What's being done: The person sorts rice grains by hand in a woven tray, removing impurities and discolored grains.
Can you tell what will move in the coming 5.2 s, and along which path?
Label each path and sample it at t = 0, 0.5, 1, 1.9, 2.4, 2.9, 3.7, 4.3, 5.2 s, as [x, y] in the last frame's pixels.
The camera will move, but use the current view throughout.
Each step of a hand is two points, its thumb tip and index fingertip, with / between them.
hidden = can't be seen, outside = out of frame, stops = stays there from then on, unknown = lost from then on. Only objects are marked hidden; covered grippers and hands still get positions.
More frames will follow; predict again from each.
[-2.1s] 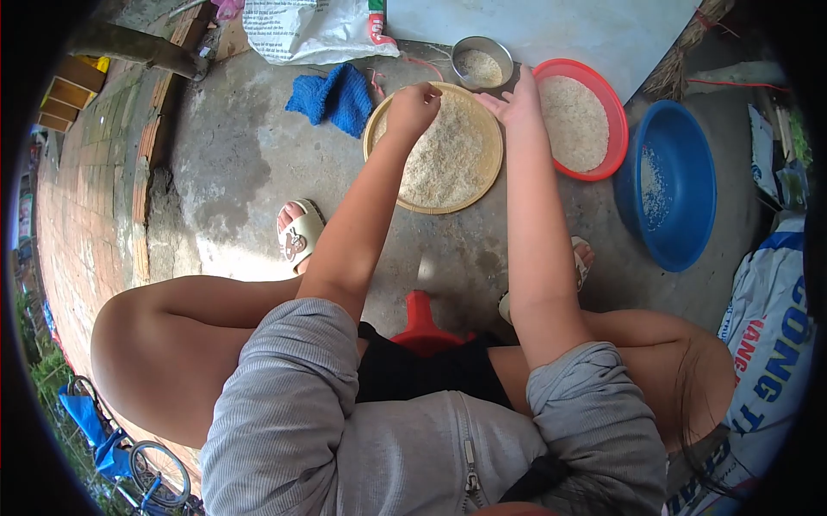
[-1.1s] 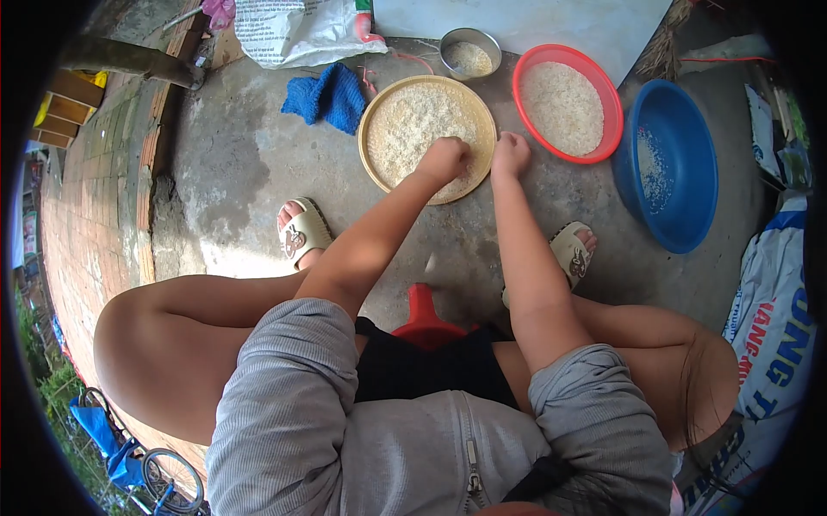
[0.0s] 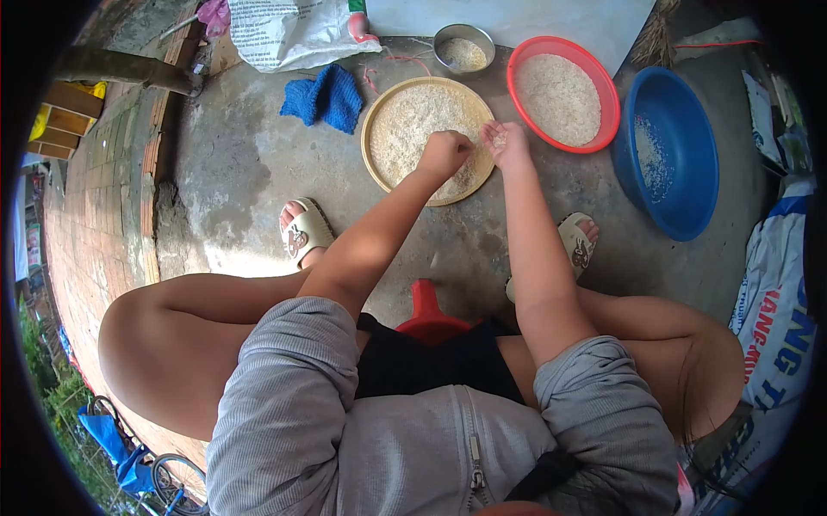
left hand: [469, 154]/[470, 148] [479, 149]/[481, 135] [475, 141]/[475, 137] [471, 126]/[474, 123] [459, 152]/[462, 139] [478, 118]/[479, 112] [481, 127]/[482, 121] [401, 97]/[398, 95] [442, 125]/[441, 117]
right hand: [504, 123]/[491, 121] [523, 125]/[509, 121] [513, 125]/[498, 120] [497, 119]/[482, 116] [505, 118]/[497, 115] [493, 118]/[480, 115] [489, 115]/[474, 113] [490, 52]/[484, 60] [482, 108]/[468, 107]

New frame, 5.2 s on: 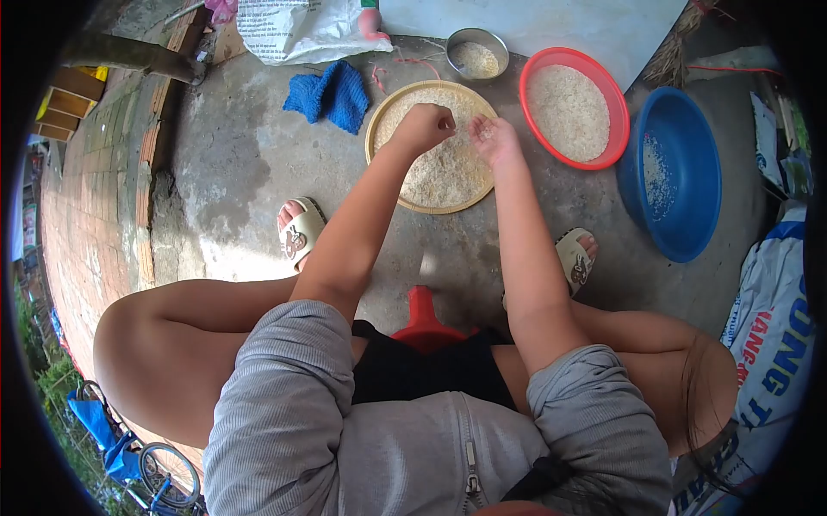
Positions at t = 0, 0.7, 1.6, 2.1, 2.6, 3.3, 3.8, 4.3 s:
round woven tray of rice: [433, 147] [433, 147] [433, 147] [433, 147] [433, 147] [402, 145] [391, 149] [391, 152]
left hand: [450, 133]/[450, 124] [462, 172]/[468, 161] [476, 187]/[480, 179] [498, 136]/[497, 125] [402, 95]/[402, 95] [335, 128]/[333, 133] [330, 136]/[325, 146] [330, 134]/[326, 146]
right hand: [492, 117]/[477, 115] [499, 137]/[486, 137] [515, 136]/[501, 133] [487, 119]/[476, 118] [503, 56]/[503, 60] [470, 137]/[473, 141] [457, 134]/[463, 137] [457, 137]/[462, 143]

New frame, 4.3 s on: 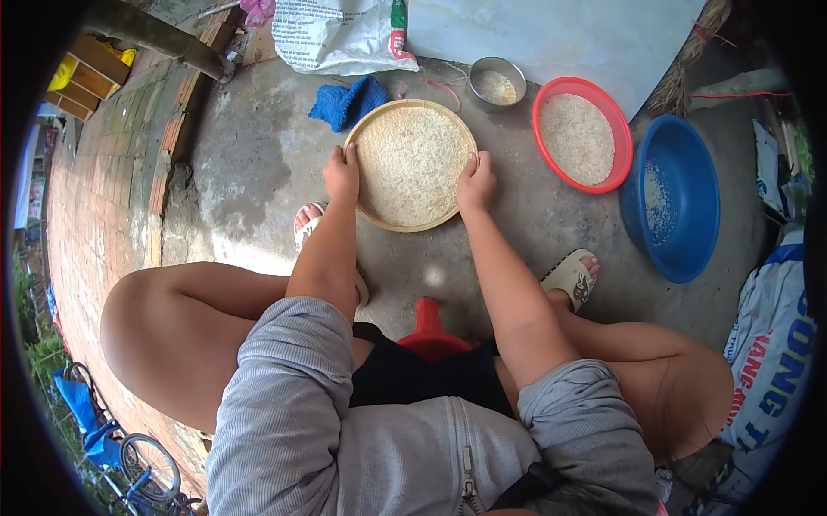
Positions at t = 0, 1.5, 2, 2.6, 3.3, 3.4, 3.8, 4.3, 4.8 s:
round woven tray of rice: [411, 165] [431, 166] [432, 168] [420, 168] [440, 164] [476, 172] [422, 168] [425, 169] [429, 166]
left hand: [355, 143]/[350, 155] [375, 139]/[367, 152] [375, 143]/[368, 153] [362, 147]/[356, 160] [380, 145]/[374, 154] [418, 147]/[410, 155] [364, 148]/[359, 159] [373, 145]/[367, 156] [372, 141]/[366, 153]
right hand: [474, 156]/[477, 161] [495, 163]/[501, 156] [495, 164]/[501, 156] [485, 160]/[490, 152] [506, 157]/[510, 148] [537, 169]/[541, 161] [485, 160]/[490, 152] [487, 166]/[492, 158] [489, 166]/[496, 159]

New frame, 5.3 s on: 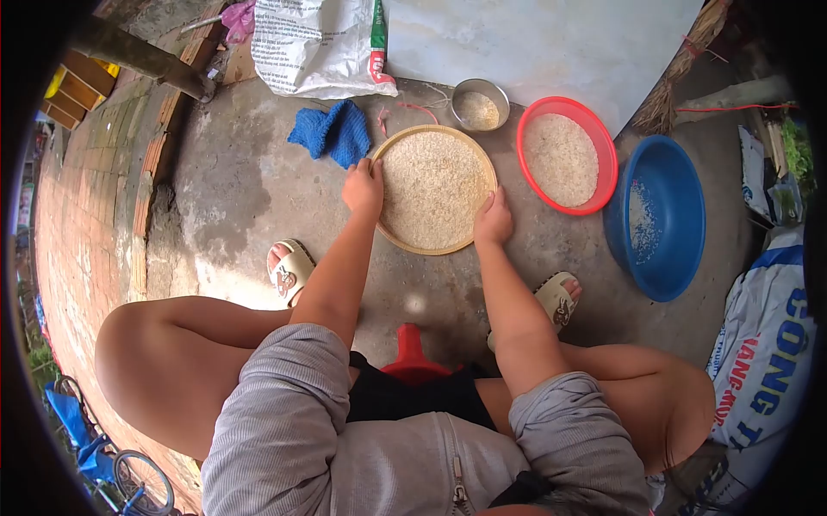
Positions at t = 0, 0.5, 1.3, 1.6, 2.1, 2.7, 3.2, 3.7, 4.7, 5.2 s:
left hand: [381, 161]/[373, 168] [463, 180]/[457, 150] [481, 155]/[492, 138] [443, 217]/[447, 210] [466, 172]/[468, 162] [483, 185]/[486, 175] [403, 144]/[400, 138] [401, 179]/[399, 163] [406, 159]/[418, 167] [382, 158]/[394, 162]
right hand: [494, 193]/[502, 187] [492, 192]/[500, 185] [485, 144]/[472, 142] [505, 173]/[492, 164] [489, 173]/[481, 173] [483, 163]/[472, 164] [506, 113]/[492, 124] [457, 198]/[458, 191] [426, 180]/[422, 178] [422, 210]/[419, 204]

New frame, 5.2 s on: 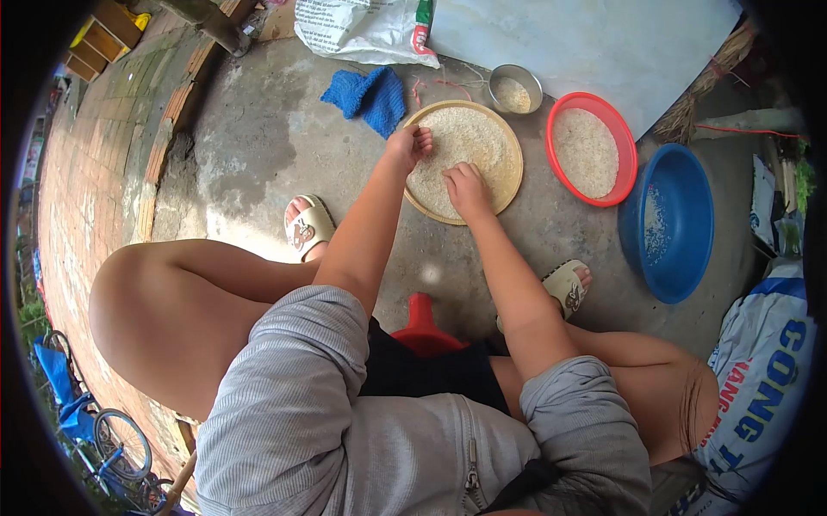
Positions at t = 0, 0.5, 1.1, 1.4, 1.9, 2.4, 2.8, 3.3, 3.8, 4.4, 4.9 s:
left hand: [416, 126]/[427, 131] [427, 115]/[440, 119] [446, 124]/[460, 129] [423, 128]/[437, 131] [466, 111]/[477, 117] [477, 86]/[470, 84] [461, 154]/[463, 152] [453, 144]/[458, 148] [430, 119]/[440, 126] [417, 117]/[428, 122] [425, 108]/[435, 111]
right hand: [451, 179]/[449, 173] [466, 147]/[468, 137] [466, 141]/[466, 136] [456, 193]/[461, 189] [509, 133]/[489, 133] [549, 97]/[521, 94] [486, 183]/[495, 172] [482, 161]/[483, 160] [488, 177]/[489, 173] [442, 175]/[440, 169] [433, 168]/[433, 156]

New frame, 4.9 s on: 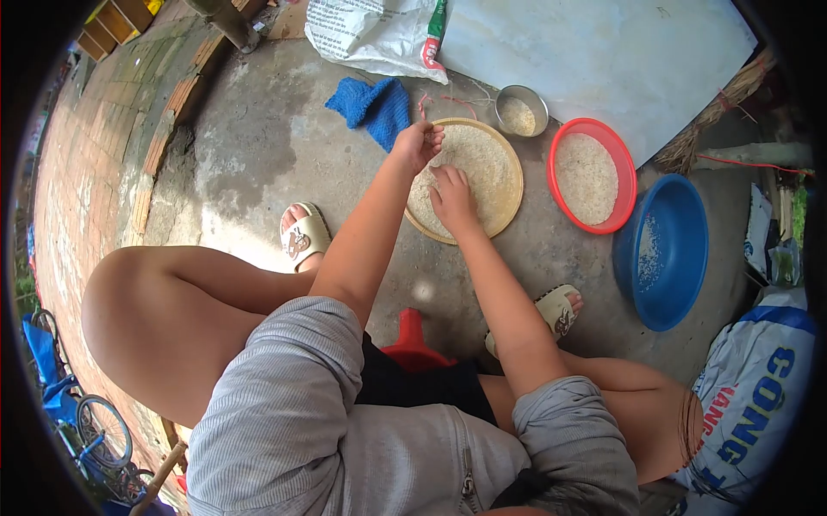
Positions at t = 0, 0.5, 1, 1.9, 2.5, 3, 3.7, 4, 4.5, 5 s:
round woven tray of rice: [461, 181] [461, 181] [461, 181] [461, 181] [461, 181] [462, 185] [450, 177] [478, 189] stops
left hand: [430, 125]/[440, 128] [441, 130]/[451, 137] [451, 146]/[460, 154] [482, 143]/[488, 153] [470, 105]/[467, 104] [413, 156]/[404, 152] [409, 140]/[396, 138] [430, 150]/[422, 147] stops
right hand: [433, 187]/[434, 174] [446, 164]/[450, 157] [453, 168]/[457, 159] [500, 156]/[479, 151] [559, 121]/[542, 126] [524, 195]/[527, 201] [514, 190]/[515, 196] [540, 199]/[539, 206] stops

